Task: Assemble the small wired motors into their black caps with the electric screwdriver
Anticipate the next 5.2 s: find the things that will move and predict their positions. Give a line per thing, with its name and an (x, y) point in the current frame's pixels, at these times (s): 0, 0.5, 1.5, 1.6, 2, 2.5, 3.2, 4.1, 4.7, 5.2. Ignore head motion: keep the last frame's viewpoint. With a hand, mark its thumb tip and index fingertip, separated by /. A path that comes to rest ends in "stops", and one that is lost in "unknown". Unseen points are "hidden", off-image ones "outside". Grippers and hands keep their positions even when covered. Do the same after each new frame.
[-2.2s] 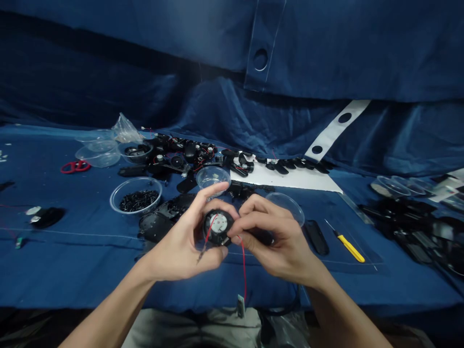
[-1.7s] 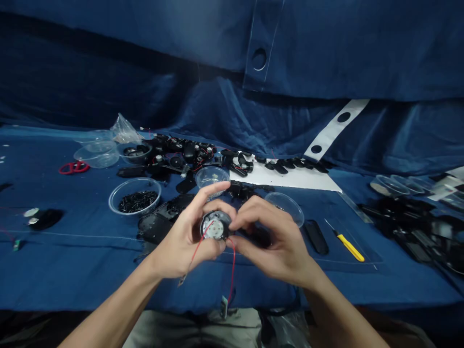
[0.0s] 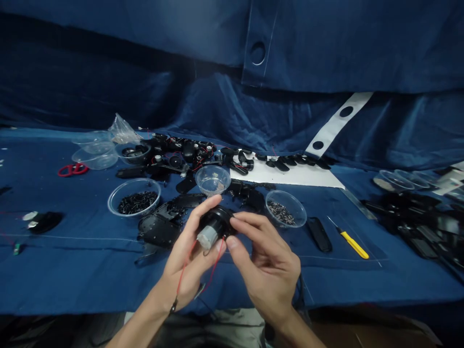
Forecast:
small wired motor with black cap: (213, 229) (214, 228) (212, 227) (210, 226) (210, 227) (212, 226) (203, 239) (194, 232) (230, 248) (239, 241)
black corded electric screwdriver: hidden hidden hidden hidden (262, 231) (262, 231) (262, 231) (250, 225) (252, 242) (262, 252)
left hand: (224, 240)/(216, 199) (225, 239)/(214, 199) (220, 234)/(215, 209) (217, 233)/(214, 210) (218, 232)/(217, 210) (217, 231)/(216, 212) (206, 244)/(211, 230) (196, 234)/(197, 218) (229, 254)/(232, 235) (239, 247)/(241, 226)
right hand: (233, 240)/(231, 223) (233, 236)/(232, 218) (228, 234)/(226, 220) (227, 236)/(225, 220) (226, 237)/(225, 222) (225, 234)/(223, 224) (220, 236)/(215, 234) (246, 227)/(246, 217) (254, 246)/(253, 231) (247, 299)/(243, 281)

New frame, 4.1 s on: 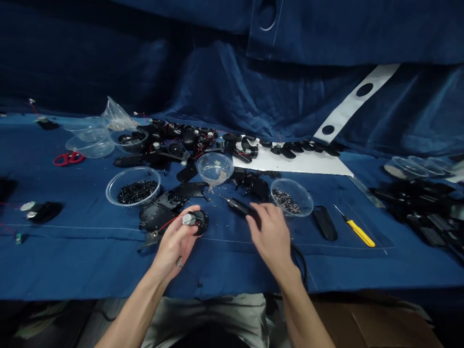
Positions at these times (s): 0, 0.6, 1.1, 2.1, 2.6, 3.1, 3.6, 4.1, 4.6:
small wired motor with black cap: (196, 222) (234, 239) (243, 232) (194, 241) (196, 244) (204, 252) stops
black corded electric screwdriver: (255, 216) (257, 233) (268, 243) (280, 253) (289, 247) stops
left hand: (198, 224)/(198, 208) (232, 245)/(236, 225) (243, 238)/(246, 217) (193, 242)/(198, 225) (196, 245)/(207, 224) (201, 255)/(215, 228) (201, 255)/(215, 227) (200, 251)/(216, 226) (202, 255)/(217, 227)
right hand: (250, 216)/(249, 207) (258, 236)/(257, 221) (251, 287)/(247, 271) (258, 243)/(262, 235) (277, 237)/(278, 234) (287, 233)/(281, 231) stops

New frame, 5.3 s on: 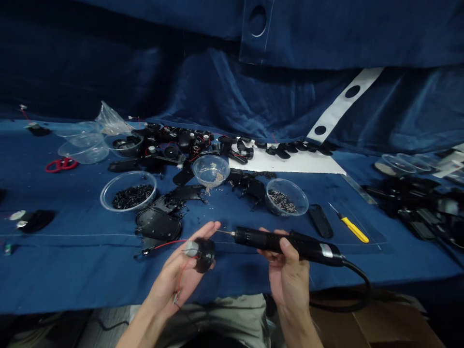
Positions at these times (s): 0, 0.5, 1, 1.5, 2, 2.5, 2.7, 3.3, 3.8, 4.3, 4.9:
small wired motor with black cap: (201, 253) (203, 254) (201, 252) (193, 252) (215, 246) (214, 246) (215, 247) (218, 249) stops
left hand: (199, 257)/(212, 225) (201, 258)/(213, 225) (199, 254)/(209, 223) (194, 253)/(201, 229) (214, 250)/(219, 223) (214, 248)/(218, 223) (216, 250)/(219, 224) (218, 251)/(220, 224) stops
right hand: (281, 235)/(277, 232) (279, 237)/(278, 233) (281, 236)/(279, 233) (270, 234)/(275, 231) (273, 230)/(277, 229) stops

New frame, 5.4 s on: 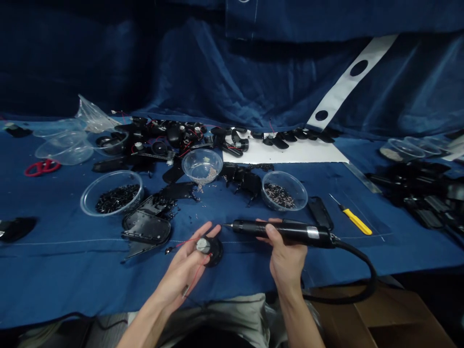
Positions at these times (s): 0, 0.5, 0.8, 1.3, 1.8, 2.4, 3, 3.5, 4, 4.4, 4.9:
small wired motor with black cap: (210, 249) (199, 230) stops
black corded electric screwdriver: (283, 232) (285, 235) (288, 236) (307, 245) (312, 247) (287, 251) (286, 253) (289, 256) stops
left hand: (208, 256)/(211, 223) (200, 233)/(205, 218) (192, 228)/(197, 204) (257, 225)/(235, 244) (227, 258)/(221, 270) (200, 258)/(187, 247) (193, 258)/(187, 253) (192, 264)/(197, 259) (199, 267)/(191, 237) (191, 262)/(189, 235) (197, 262)/(192, 231)
right hand: (267, 223)/(271, 220) (274, 225)/(276, 224) (277, 225)/(277, 224) (297, 231)/(295, 229) (314, 237)/(299, 233) (290, 240)/(279, 235) (285, 242)/(277, 236) (284, 247)/(285, 237) (285, 243)/(282, 236) stops

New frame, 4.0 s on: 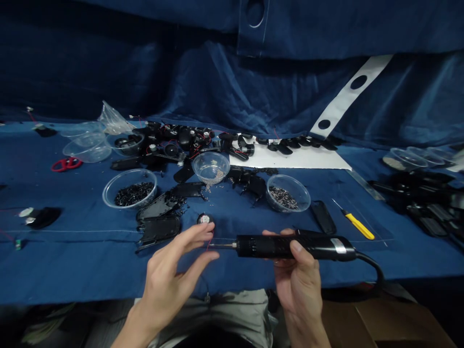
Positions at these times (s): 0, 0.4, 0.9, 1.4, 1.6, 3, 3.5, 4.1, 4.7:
black corded electric screwdriver: (294, 247) (294, 248) (295, 248) (296, 249) (296, 250) (296, 239) (306, 247) (306, 242) (307, 242)
left hand: (211, 254)/(206, 224) (204, 249)/(205, 223) (209, 250)/(207, 220) (208, 249)/(203, 219) (205, 250)/(204, 220) (221, 275)/(220, 259) (216, 266)/(219, 251) (189, 235)/(192, 211) (202, 227)/(206, 206)
right hand: (290, 236)/(287, 232) (290, 236)/(287, 232) (291, 236)/(288, 233) (292, 237)/(289, 233) (291, 237)/(290, 233) (352, 231)/(308, 211) (319, 237)/(302, 214) (313, 221)/(310, 224) (312, 222)/(310, 226)

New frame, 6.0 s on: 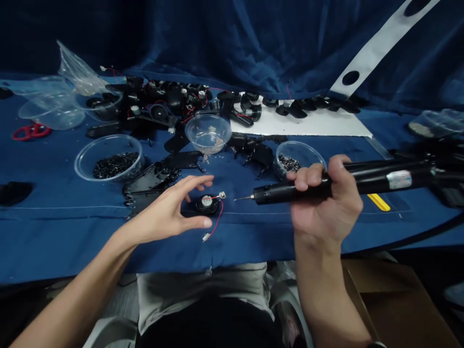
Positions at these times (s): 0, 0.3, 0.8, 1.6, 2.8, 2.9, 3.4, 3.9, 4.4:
small wired motor with black cap: (207, 204) (213, 199) (201, 204) (204, 207) (201, 213) stops
black corded electric screwdriver: (341, 183) (335, 180) (320, 172) (303, 175) (278, 165) (274, 167) (269, 172) (269, 171) (274, 177)
left hand: (211, 215)/(218, 181) (218, 200)/(227, 200) (210, 201)/(211, 202) (211, 209)/(213, 203) (205, 219)/(211, 214) (206, 220)/(211, 214) (205, 221)/(210, 213) (205, 222)/(212, 218) (206, 223)/(212, 219)
right hand: (334, 158)/(336, 167) (334, 155)/(337, 164) (308, 150)/(311, 160) (296, 156)/(298, 164) (261, 148)/(268, 153) (257, 149)/(265, 154) (255, 153)/(264, 156) (254, 154)/(264, 157) (266, 153)/(280, 157)

